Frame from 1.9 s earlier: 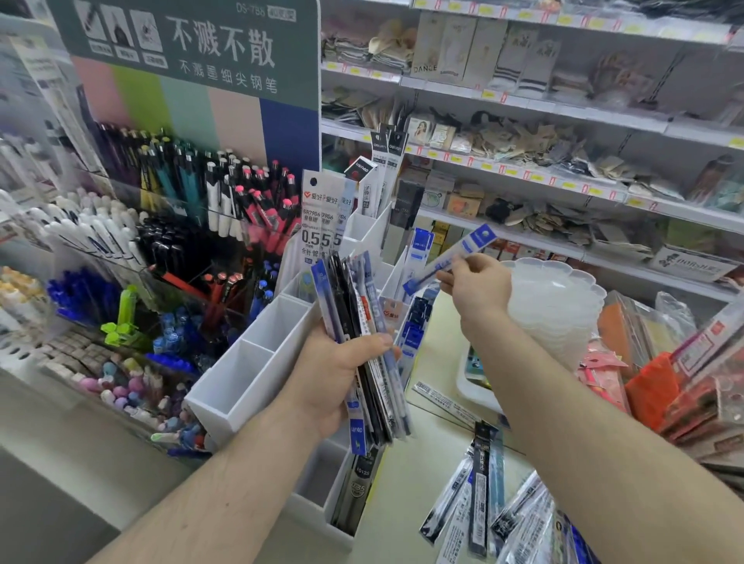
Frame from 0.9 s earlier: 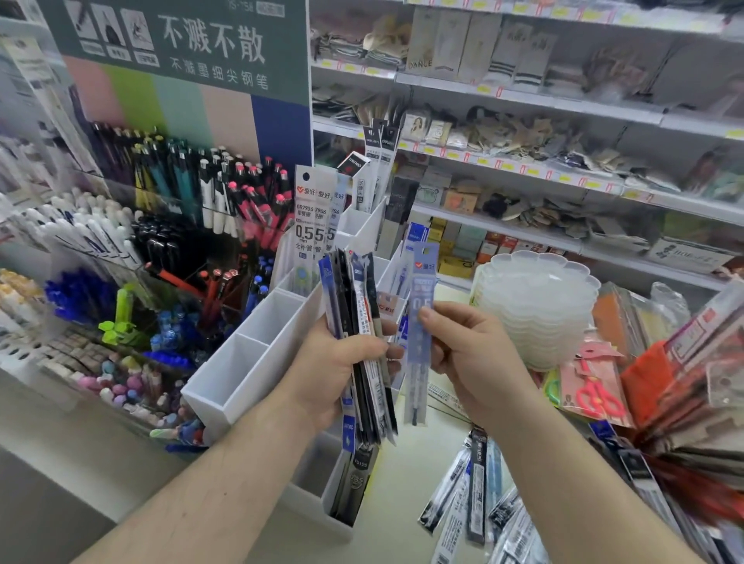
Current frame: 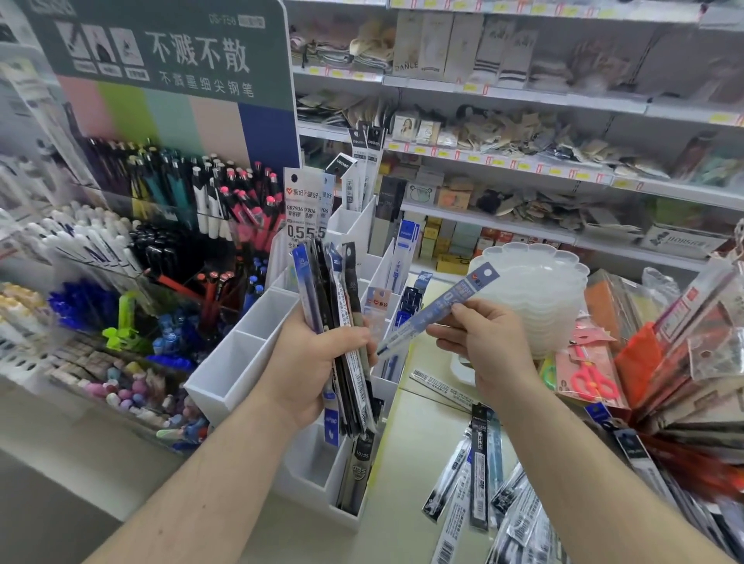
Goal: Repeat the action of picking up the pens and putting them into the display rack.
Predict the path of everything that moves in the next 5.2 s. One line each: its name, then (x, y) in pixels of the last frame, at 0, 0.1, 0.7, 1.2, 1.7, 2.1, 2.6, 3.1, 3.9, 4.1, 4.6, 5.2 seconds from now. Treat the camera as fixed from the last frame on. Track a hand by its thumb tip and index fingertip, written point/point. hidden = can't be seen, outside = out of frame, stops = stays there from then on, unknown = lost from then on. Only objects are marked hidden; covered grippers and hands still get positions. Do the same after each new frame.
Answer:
bundle of pen refill packs: (339, 337) (337, 343) (345, 341) (371, 349) (372, 354) (379, 357) (381, 356) (378, 360) (369, 361) (366, 360) stops
gray-blue refill pack: (438, 310) (427, 306) (374, 309) stops
black and gray refill packs: hidden hidden hidden (414, 331) (442, 346) (438, 353) (443, 374) (437, 382) (438, 363) (427, 360) (433, 354) (429, 375)
blue and white Deli refill packs: hidden hidden hidden hidden hidden hidden (392, 359) (384, 366) (377, 364) (373, 363) (374, 359) (376, 355)
blue-ended Deli refill pack: (319, 343) (318, 349) (322, 348) (346, 352) (362, 359) (358, 362) (356, 359) (356, 361) (355, 360) stops
left hand: (370, 338)/(369, 320) (367, 343)/(366, 328) (374, 345)/(372, 330) (392, 356)/(406, 330) (414, 354)/(398, 337) (408, 370)/(413, 334) (407, 363)/(407, 330) (404, 368)/(403, 335) (393, 360)/(395, 345) (387, 360)/(402, 340) (400, 366)/(400, 333) (406, 354)/(405, 324)
right hand: (455, 307)/(442, 308) (443, 303)/(430, 304) (395, 308)/(389, 307) (398, 307)/(385, 306) (417, 289)/(418, 300) (398, 316)/(398, 308) (399, 330)/(400, 320) (395, 349)/(402, 330) (422, 333)/(417, 320) (410, 330)/(406, 317) (418, 321)/(418, 310) (407, 337)/(402, 327)

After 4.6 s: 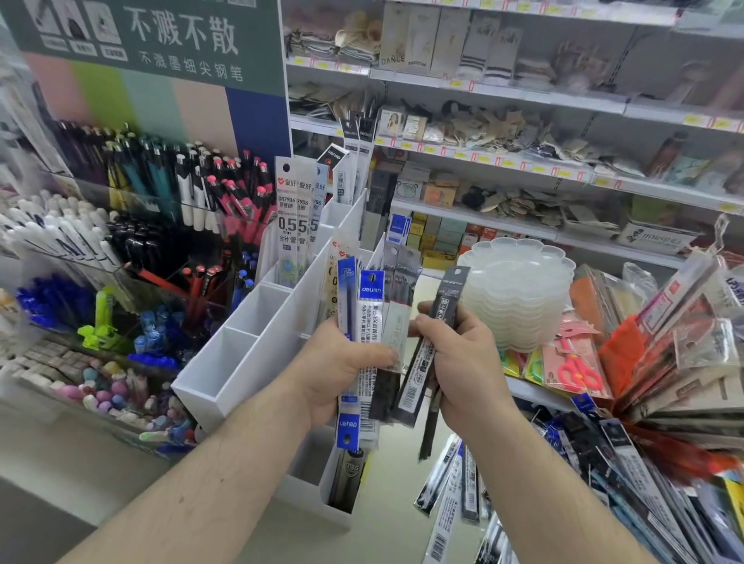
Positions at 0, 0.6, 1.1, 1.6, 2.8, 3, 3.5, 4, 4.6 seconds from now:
bundle of pen refill packs: (363, 355) (362, 350) (358, 350) (367, 357) (339, 330) (338, 329) (337, 326) (345, 334) (368, 358)
black and gray refill packs: (429, 349) (427, 370) (426, 368) (411, 339) (409, 197) (381, 202) stops
blue and white Deli refill packs: (369, 355) (371, 351) (367, 350) (375, 358) (348, 327) (348, 325) (349, 325) (355, 332) (382, 358)
blue-ended Deli refill pack: (348, 354) (348, 350) (345, 351) (352, 357) (323, 334) (324, 335) (325, 333) (331, 339) (354, 358)
left hand: (396, 361)/(395, 328) (402, 349)/(399, 318) (399, 354)/(394, 317) (411, 356)/(405, 329) (370, 312)/(361, 301) (377, 309)/(362, 301) (375, 309)/(368, 295) (380, 316)/(377, 302) (405, 364)/(406, 325)
right hand: (414, 315)/(414, 304) (403, 331)/(399, 322) (405, 320)/(391, 311) (417, 287)/(396, 281) (416, 183)/(419, 188) (378, 195)/(381, 201) (361, 214)/(365, 218) (382, 240)/(386, 236) (371, 325)/(389, 339)

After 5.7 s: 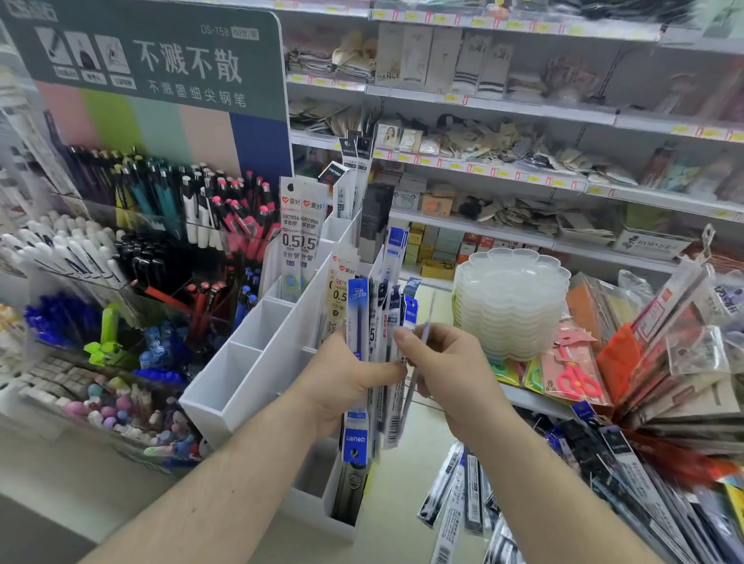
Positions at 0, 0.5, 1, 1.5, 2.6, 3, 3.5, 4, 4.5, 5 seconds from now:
bundle of pen refill packs: (374, 370) (374, 379) (364, 364) (351, 351) (361, 355) (371, 360) (377, 365) (364, 353) stops
blue and white Deli refill packs: (406, 372) (432, 356) (458, 336) (402, 337) (380, 358) stops
navy-topped refill pack: hidden hidden hidden hidden hidden hidden (407, 352) (470, 317) (406, 318) (400, 321)
blue-ended Deli refill pack: (357, 372) (362, 380) (350, 365) (343, 356) (349, 359) (348, 361) (352, 364) (341, 355) (344, 356) (347, 358)
left hand: (404, 367)/(399, 333) (412, 395)/(406, 357) (401, 363)/(398, 350) (388, 343)/(387, 333) (389, 340)/(395, 335) (391, 353)/(390, 333) (386, 361)/(391, 342) (374, 345)/(384, 326) (376, 347)/(388, 329) (380, 351)/(390, 332)
right hand: (392, 329)/(393, 339) (427, 323)/(410, 321) (455, 322)/(456, 330) (402, 330)/(404, 341) (358, 378)/(363, 368) (386, 362)/(372, 361) (408, 357)/(405, 391) (455, 319)/(452, 334) (402, 329)/(395, 335) (402, 343)/(397, 346)

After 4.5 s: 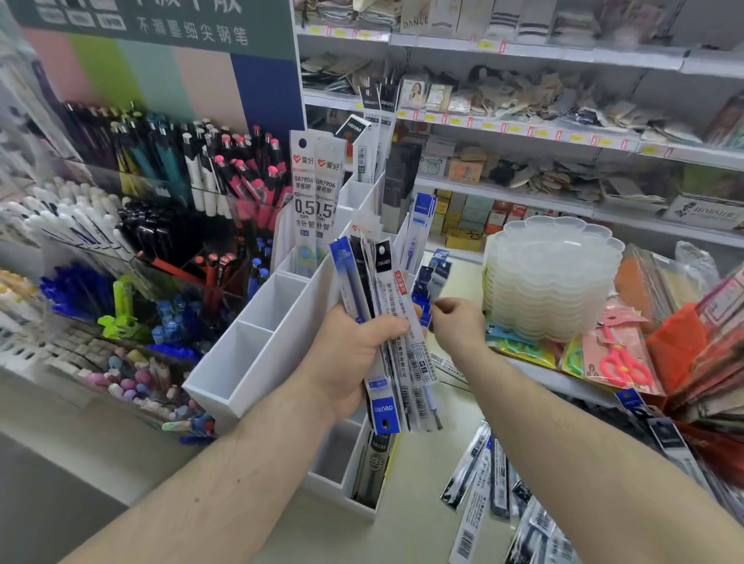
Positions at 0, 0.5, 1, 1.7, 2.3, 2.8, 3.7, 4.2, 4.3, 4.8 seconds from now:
bundle of pen refill packs: (385, 334) (388, 335) (395, 339) (388, 347) (381, 345) (377, 342) (331, 269) (215, 271) (220, 273) (243, 267)
light blue 0.5 refill pack: (412, 331) (416, 338) (426, 345) (476, 371) (529, 317) (469, 335) (472, 226) (340, 173) (336, 167) (310, 190)
cream 0.5 refill pack: hidden hidden hidden hidden (407, 330) (410, 326) (371, 251) (249, 253) (254, 253) (288, 254)
blue-ended Deli refill pack: (364, 336) (368, 338) (369, 341) (369, 344) (366, 341) (366, 341) (322, 276) (200, 280) (205, 281) (230, 272)
left hand: (400, 327)/(413, 307) (404, 331)/(415, 311) (412, 333)/(416, 310) (414, 320)/(418, 319) (416, 332)/(422, 323) (417, 327)/(427, 313) (375, 251)/(377, 236) (241, 233)/(256, 217) (242, 236)/(258, 215) (283, 239)/(297, 209)
right hand: (426, 305)/(419, 311) (426, 319)/(421, 323) (398, 349)/(412, 335) (463, 355)/(455, 337) (500, 315)/(479, 310) (462, 322)/(445, 316) (495, 215)/(490, 223) (344, 179)/(337, 200) (341, 172)/(336, 200) (321, 224)/(320, 215)

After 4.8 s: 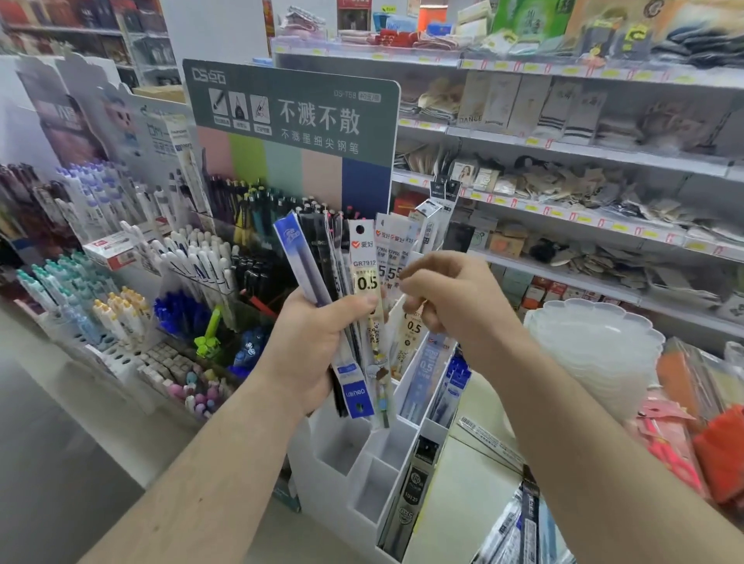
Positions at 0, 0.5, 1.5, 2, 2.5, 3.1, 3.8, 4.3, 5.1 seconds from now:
bundle of pen refill packs: (337, 314) (330, 316) (446, 380) (481, 406) (446, 385) (442, 374) (459, 389) (490, 458) (495, 467)
light blue 0.5 refill pack: (389, 260) (365, 277) stops
cream 0.5 refill pack: (371, 308) (441, 282) (419, 314) (410, 327) stops
blue-ended Deli refill pack: (324, 316) (323, 318) (448, 387) (530, 395) (576, 368) (485, 304) (457, 307) stops
pair of black and white Deli refill packs: hidden hidden hidden hidden hidden (457, 375) (481, 391) (523, 447) (565, 476)
left hand: (371, 297)/(384, 276) (361, 294)/(361, 281) (493, 358)/(488, 353) (505, 405)/(518, 390) (474, 376)/(473, 370) (448, 358)/(482, 357) (473, 374)/(485, 370) (511, 458)/(508, 430) (537, 467)/(522, 438)
right hand: (396, 288)/(396, 280) (442, 286)/(440, 285) (444, 423)/(483, 392) (512, 407)/(504, 390) (556, 357)/(559, 369) (487, 296)/(492, 306) (498, 332)/(497, 334) (510, 453)/(512, 426) (581, 495)/(581, 449)

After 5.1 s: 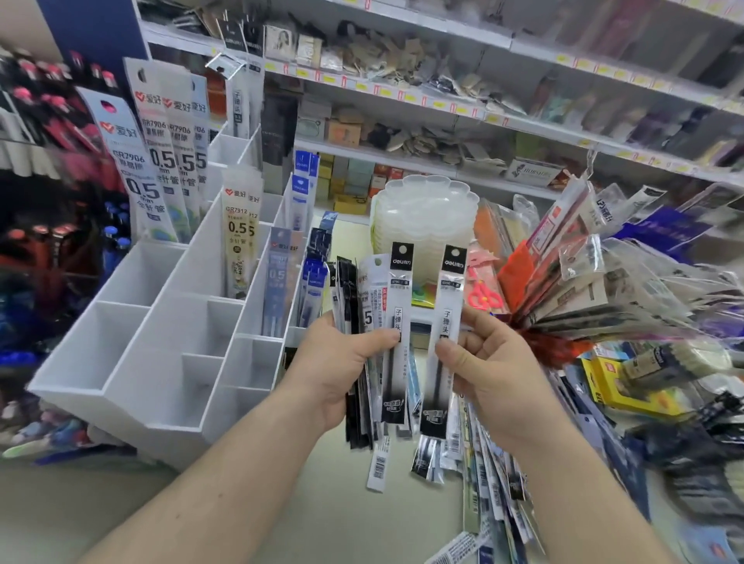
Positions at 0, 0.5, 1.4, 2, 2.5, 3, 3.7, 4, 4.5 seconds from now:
bundle of pen refill packs: (363, 351) (375, 378) (241, 330) (239, 273) (211, 269) (240, 275) (301, 338) (297, 349) (294, 340)
pair of black and white Deli refill packs: (421, 338) (444, 343) (401, 250) (337, 104) (252, 68) (239, 82) (232, 67) stops
light blue 0.5 refill pack: (377, 331) (396, 352) (256, 308) (254, 249) (229, 244) (257, 247) (330, 316) (363, 285) (388, 308)
left hand: (398, 338)/(382, 316) (413, 356)/(393, 331) (272, 296)/(255, 277) (271, 236)/(260, 225) (241, 230)/(230, 216) (272, 236)/(257, 219) (336, 287)/(346, 277) (321, 307)/(342, 294) (311, 290)/(320, 303)
right hand: (434, 349)/(430, 310) (432, 342)/(423, 338) (388, 256)/(388, 262) (318, 118)/(323, 125) (244, 85)/(263, 101) (227, 117)/(256, 114) (299, 273)/(298, 295) (359, 243)/(344, 266) (379, 261)/(331, 269)

